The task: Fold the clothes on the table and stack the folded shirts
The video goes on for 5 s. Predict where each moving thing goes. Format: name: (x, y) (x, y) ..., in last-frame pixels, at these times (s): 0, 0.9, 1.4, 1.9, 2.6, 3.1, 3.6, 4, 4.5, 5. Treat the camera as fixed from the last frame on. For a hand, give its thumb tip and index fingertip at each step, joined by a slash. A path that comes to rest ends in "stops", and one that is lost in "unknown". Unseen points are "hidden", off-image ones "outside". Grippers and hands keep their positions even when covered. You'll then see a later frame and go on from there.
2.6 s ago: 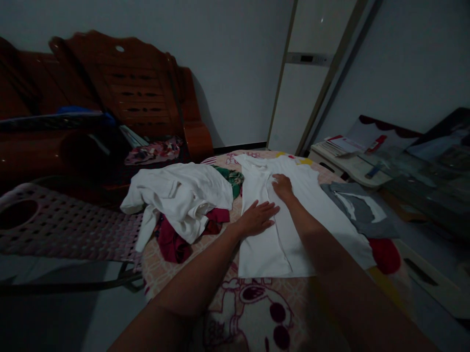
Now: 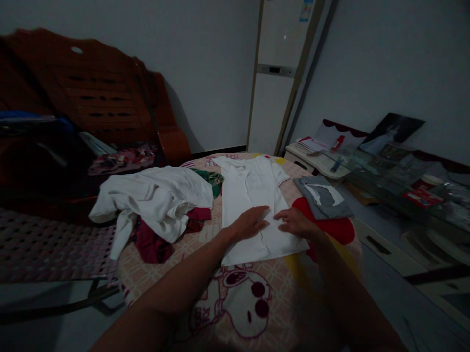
left hand: (267, 224)/(270, 210) (268, 232)/(277, 227) (267, 232)/(277, 228) (267, 232)/(276, 229) (268, 233)/(276, 229) (268, 233)/(276, 229) (268, 234)/(277, 230) (269, 234)/(277, 228) (268, 234)/(274, 222) (267, 231)/(270, 222)
right hand: (278, 233)/(273, 228) (282, 174)/(282, 172) (257, 170)/(254, 167) (273, 176)/(272, 179) (270, 169)/(269, 169) unknown

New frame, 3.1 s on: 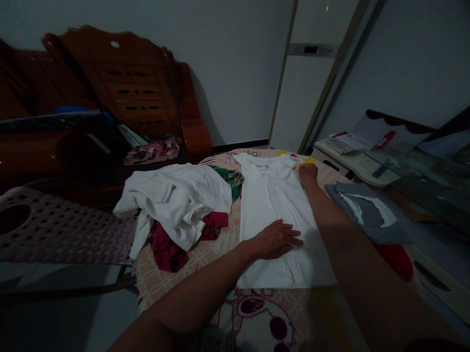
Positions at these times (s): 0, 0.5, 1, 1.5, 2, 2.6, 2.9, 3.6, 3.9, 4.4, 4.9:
left hand: (292, 250)/(303, 246) (293, 251)/(303, 247) (293, 252)/(303, 245) (293, 252)/(300, 237) (292, 249)/(295, 237) (291, 246)/(293, 240) (290, 246)/(293, 241) (280, 238)/(281, 239) (281, 271)/(278, 267) (279, 281)/(278, 271) (277, 290)/(282, 274)

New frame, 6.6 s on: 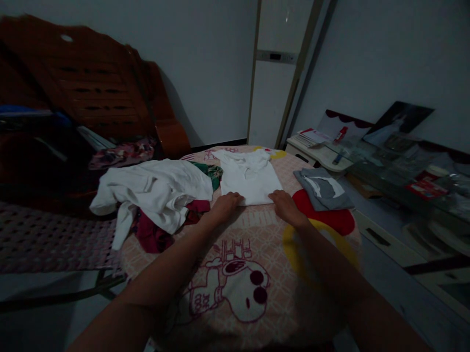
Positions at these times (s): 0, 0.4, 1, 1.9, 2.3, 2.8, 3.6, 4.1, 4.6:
white T-shirt: (248, 180) (252, 189) (260, 211) (260, 218) stops
left hand: (240, 207)/(242, 203) (229, 212)/(242, 214) (247, 232)/(249, 232) (246, 211)/(252, 203) stops
right hand: (278, 203)/(269, 198) (284, 216)/(281, 220) (287, 238)/(282, 241) (278, 207)/(279, 211) (277, 203)/(274, 203) (278, 198)/(274, 196) (278, 198)/(274, 196) (277, 198)/(273, 196) (278, 195)/(274, 191)

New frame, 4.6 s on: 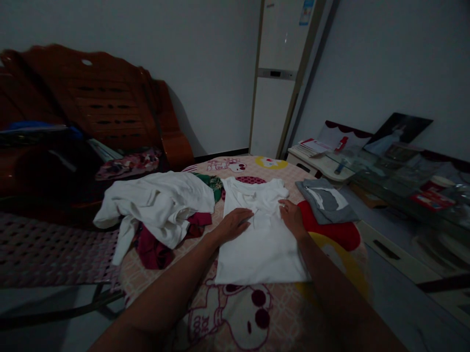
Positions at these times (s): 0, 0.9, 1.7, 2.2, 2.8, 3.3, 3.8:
left hand: (248, 224)/(254, 216) (248, 224)/(255, 216) (248, 224)/(255, 217) (248, 222)/(249, 205) (248, 220)/(245, 205) (244, 218)/(240, 205) (244, 218)/(240, 205)
right hand: (281, 207)/(276, 203) (298, 200)/(295, 201) (250, 193)/(247, 196) (265, 184)/(261, 184) (269, 189)/(267, 188) (236, 179)/(233, 178) (230, 176)/(229, 177)

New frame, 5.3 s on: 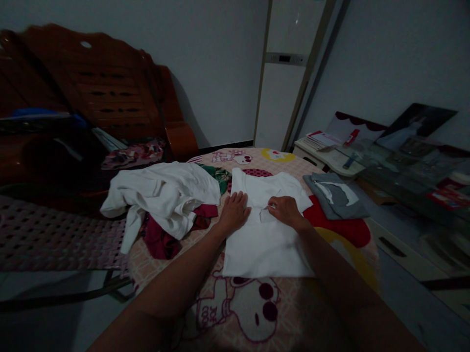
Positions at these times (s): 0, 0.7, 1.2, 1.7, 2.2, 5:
left hand: (247, 208)/(246, 196) (258, 217)/(267, 210) (257, 219)/(270, 217) (260, 221)/(271, 214) (262, 223)/(269, 216) (260, 213)/(263, 199)
right hand: (269, 206)/(268, 205) (279, 194)/(274, 192) (277, 194)/(273, 193) (278, 193)/(276, 189) (288, 200)/(292, 195) (286, 181)/(290, 184)

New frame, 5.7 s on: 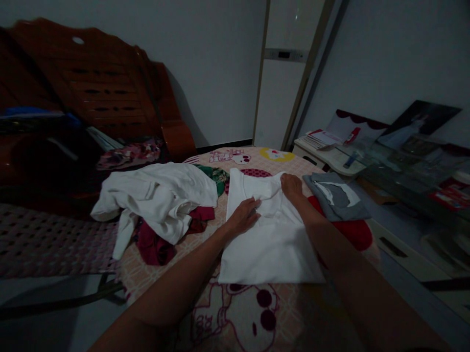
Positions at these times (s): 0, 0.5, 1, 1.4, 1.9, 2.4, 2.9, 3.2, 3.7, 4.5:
left hand: (258, 216)/(261, 202) (258, 213)/(260, 198) (251, 210)/(255, 200) (252, 207)/(256, 192) (251, 210)/(258, 198) (253, 205)/(252, 193) (259, 217)/(267, 213) (258, 218)/(266, 214) (255, 217)/(261, 215) (246, 238)/(243, 233)
right hand: (283, 180)/(281, 180) (276, 179)/(272, 178) (278, 178)/(275, 177) (278, 180)/(275, 178) (279, 180)/(274, 178) (279, 179)/(276, 177) (282, 187)/(278, 183) (287, 195)/(282, 191) (287, 204)/(284, 201) (292, 234)/(293, 231)

